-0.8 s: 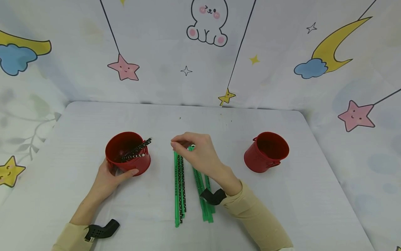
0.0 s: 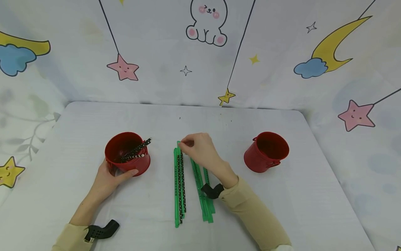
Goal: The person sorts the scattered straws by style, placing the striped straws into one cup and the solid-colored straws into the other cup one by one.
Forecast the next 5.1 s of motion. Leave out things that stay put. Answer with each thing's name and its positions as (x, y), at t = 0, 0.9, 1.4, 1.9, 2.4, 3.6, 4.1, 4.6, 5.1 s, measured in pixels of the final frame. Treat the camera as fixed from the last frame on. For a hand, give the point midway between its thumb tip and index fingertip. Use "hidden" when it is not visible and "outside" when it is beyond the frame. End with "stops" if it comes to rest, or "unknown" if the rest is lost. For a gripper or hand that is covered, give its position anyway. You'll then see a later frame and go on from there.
black patterned straw: (184, 181) (184, 180) (185, 180) (186, 180) (187, 180) (192, 179) (192, 180) (192, 180) (190, 177)
right hand: (180, 146) (184, 156) (184, 157) (185, 157) (186, 157) (189, 159) (189, 158) (188, 157) (185, 155)

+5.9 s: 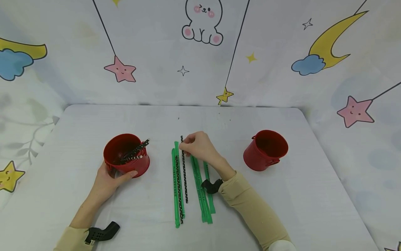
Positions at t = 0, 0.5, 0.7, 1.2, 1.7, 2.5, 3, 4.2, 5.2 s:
black patterned straw: (184, 169) (180, 163) (181, 161) (176, 147) (175, 134) (156, 140) (148, 144) (140, 150) (135, 152)
right hand: (182, 148) (183, 142) (184, 139) (185, 126) (190, 122) (174, 133) (168, 136) (157, 146) (156, 147)

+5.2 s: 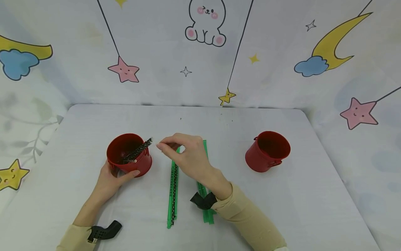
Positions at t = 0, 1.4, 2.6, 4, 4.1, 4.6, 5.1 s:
black patterned straw: (175, 190) (175, 190) (176, 190) (181, 189) (182, 189) (186, 186) (186, 183)
right hand: (159, 147) (176, 162) (180, 165) (179, 165) (179, 165) (180, 164) (180, 159)

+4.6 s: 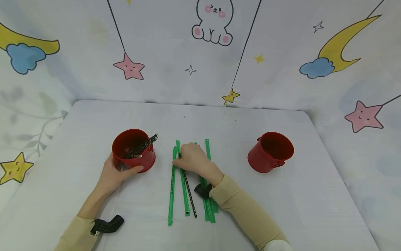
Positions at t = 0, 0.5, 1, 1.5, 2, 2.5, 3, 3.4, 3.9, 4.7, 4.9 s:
black patterned straw: (187, 185) (188, 181) (180, 157) (179, 135) (179, 129) (164, 134) (152, 142) (145, 141) hidden hidden hidden
left hand: (135, 155) (138, 152) (138, 148) (138, 147) (129, 143) (133, 140) stops
right hand: (182, 162) (182, 157) (186, 134) (193, 122) (197, 121) (181, 130) (170, 138) (164, 150) (170, 153) (220, 149) (239, 149)

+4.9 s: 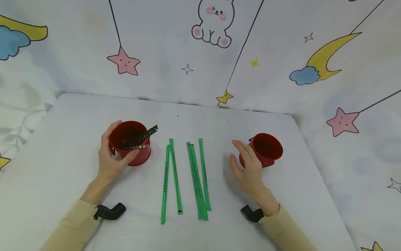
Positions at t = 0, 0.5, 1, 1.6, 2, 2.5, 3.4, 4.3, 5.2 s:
green wrapped straw: (205, 174) (205, 174) (205, 174) (205, 174) (205, 174) (205, 174) (205, 174) (205, 175) (220, 145)
small red metal bucket: (263, 151) (263, 151) (261, 151) (258, 149) (257, 149) (255, 149) stops
left hand: (127, 137) (127, 137) (126, 136) (123, 140) (106, 138) (159, 160) (208, 142) (201, 145) (216, 125)
right hand: (234, 149) (269, 150) (266, 147) (262, 147) (260, 147) (258, 147) stops

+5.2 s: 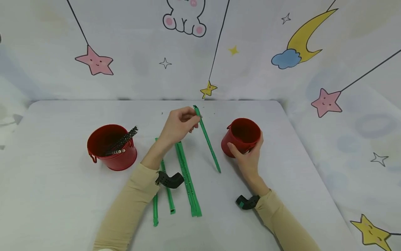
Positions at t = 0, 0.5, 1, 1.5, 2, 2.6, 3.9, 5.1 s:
green wrapped straw: (207, 139) (223, 121) (222, 120) (225, 124) (226, 125) (234, 133) stops
left hand: (200, 119) (201, 108) (205, 111) (209, 114) (210, 116) (209, 112) (200, 117) (186, 142)

